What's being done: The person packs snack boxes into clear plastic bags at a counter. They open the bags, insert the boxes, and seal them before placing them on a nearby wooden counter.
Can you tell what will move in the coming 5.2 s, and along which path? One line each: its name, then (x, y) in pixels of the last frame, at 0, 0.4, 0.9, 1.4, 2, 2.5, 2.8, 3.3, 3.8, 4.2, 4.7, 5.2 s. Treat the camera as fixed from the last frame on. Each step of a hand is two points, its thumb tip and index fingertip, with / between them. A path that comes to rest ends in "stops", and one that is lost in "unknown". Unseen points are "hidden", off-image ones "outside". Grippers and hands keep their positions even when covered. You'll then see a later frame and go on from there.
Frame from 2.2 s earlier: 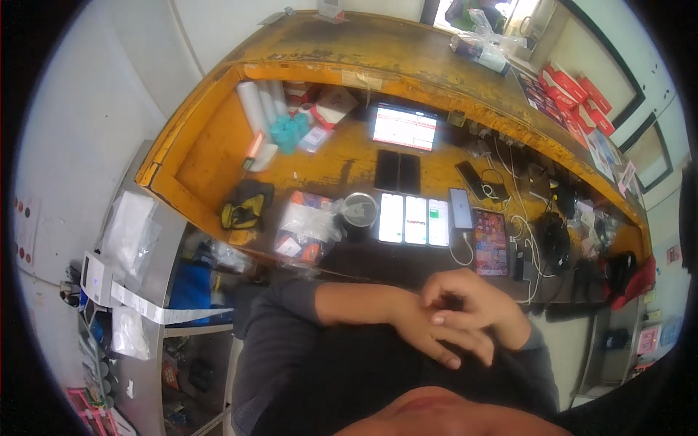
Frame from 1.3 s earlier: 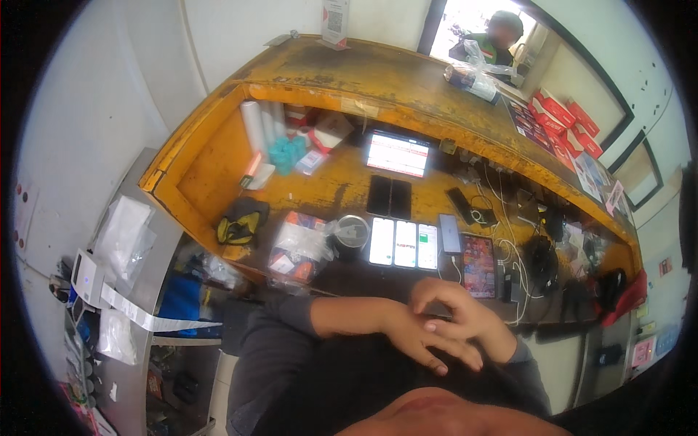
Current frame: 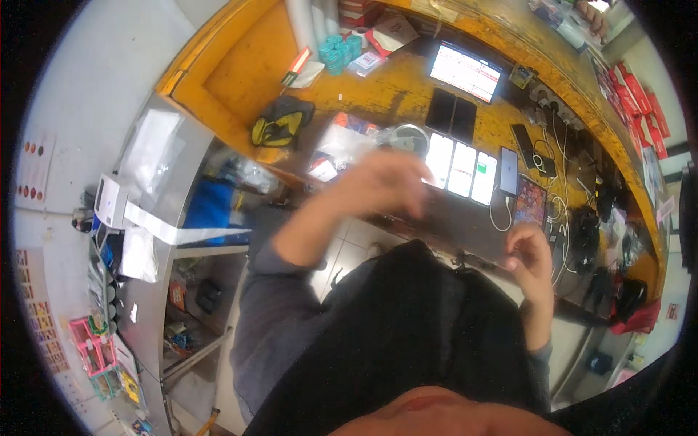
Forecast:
yellow and gray cloth: (281, 122) (284, 116) (279, 109) (285, 86) stops
small orange and white carton: (297, 68) (297, 68) (297, 68) (297, 68) (288, 65) (295, 72) (309, 79) (330, 82) (331, 81) (331, 81) (332, 76) (349, 70)
bundle of white tissues: (308, 75) (308, 75) (308, 75) (308, 75) (309, 71) (307, 67) (312, 78) (314, 67) (311, 61) (297, 74) (357, 95) (367, 89)
left hand: (407, 193)/(422, 188) (289, 139)/(276, 121) (304, 124)/(300, 114) (310, 115)/(304, 106) (305, 90)/(298, 78) (311, 85)/(303, 78) (316, 90)/(311, 82) (323, 65)/(325, 73) (302, 53)/(330, 54) (301, 69)/(310, 70) (369, 97)/(365, 95) (346, 97)/(353, 90)
right hand: (503, 264)/(509, 245) (503, 281)/(509, 271) (494, 284)/(498, 273) (504, 272)/(507, 264) (481, 260)/(486, 251) (452, 261)/(457, 250) (446, 252)/(453, 241) (451, 261)/(454, 252) (449, 256)/(453, 246) (445, 259)/(450, 250) (445, 267)/(451, 259) (444, 271)/(451, 264)

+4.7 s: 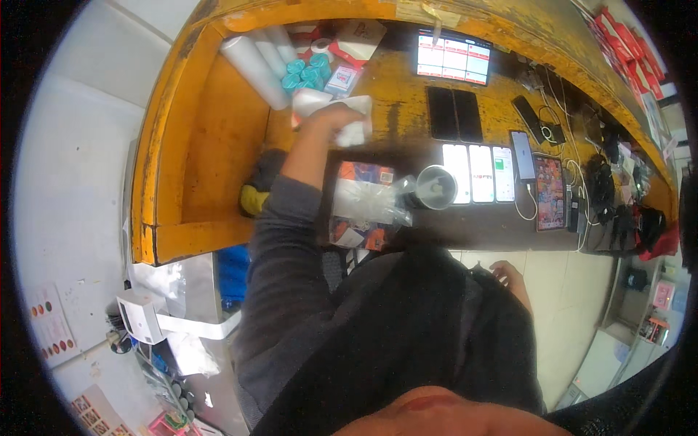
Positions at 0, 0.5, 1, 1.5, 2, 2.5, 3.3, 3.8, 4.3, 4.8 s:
small orange and white carton: (311, 109) (331, 101) (335, 106) (335, 106) (318, 96) (301, 103) (287, 102) (280, 102) stops
bundle of white tissues: (347, 123) (361, 120) (355, 112) (387, 120) (364, 122) (336, 121) (288, 125) (278, 128) stops
snack box with clear plastic wrap: (363, 204) (363, 204) (363, 204) (363, 204) (363, 204) (363, 204) (363, 204) (365, 198) (346, 155) (332, 134)
dark metal mug: (435, 187) (435, 187) (435, 187) (435, 187) (435, 187) (435, 187) (435, 187) (435, 187) (434, 187) (424, 197)
left hand: (362, 121)/(353, 116) (341, 138)/(345, 126) (393, 116)/(390, 110) (401, 120)/(396, 119) (364, 100)/(349, 70) (311, 117)/(307, 122) (282, 112)/(266, 99) (365, 216)/(358, 181) (329, 134)/(331, 119) (320, 136)/(304, 114)
right hand: (490, 280)/(494, 270) (489, 282)/(493, 273) (488, 280)/(491, 270) (492, 282)/(495, 274) (491, 275)/(494, 266) (489, 277)/(491, 268) (483, 270)/(486, 260) (466, 230)/(478, 205) (424, 207)/(435, 170) (413, 221)/(418, 181)

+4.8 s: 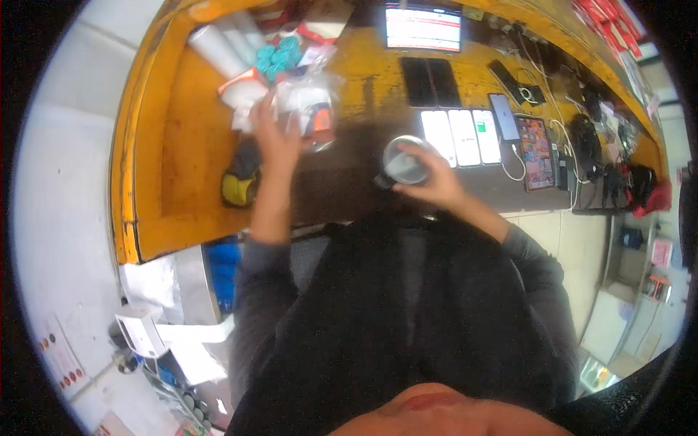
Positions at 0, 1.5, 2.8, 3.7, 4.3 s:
dark metal mug: (407, 161) (294, 162) stops
left hand: (294, 116)/(276, 96) (592, 211)/(601, 234) (662, 206)/(652, 176) (663, 220)/(659, 194) (664, 225)/(660, 200)
right hand: (399, 189)/(399, 148) (505, 217)/(515, 206) (561, 179)/(568, 170) (553, 171)/(561, 157) (553, 172)/(561, 157)

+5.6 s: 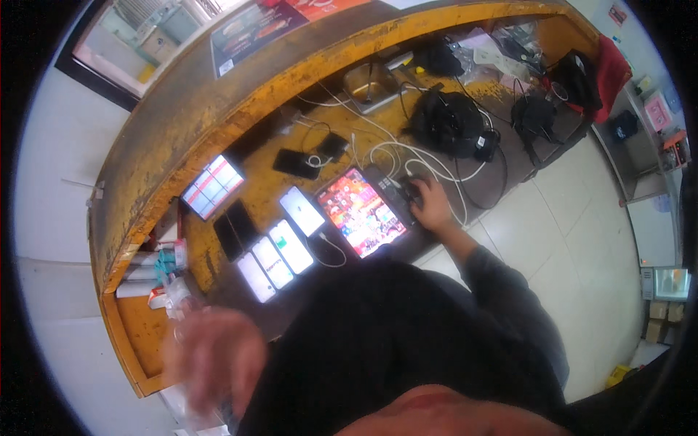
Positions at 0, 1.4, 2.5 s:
left hand: (251, 348)/(256, 297) (245, 391)/(226, 358) (269, 166)/(264, 155)

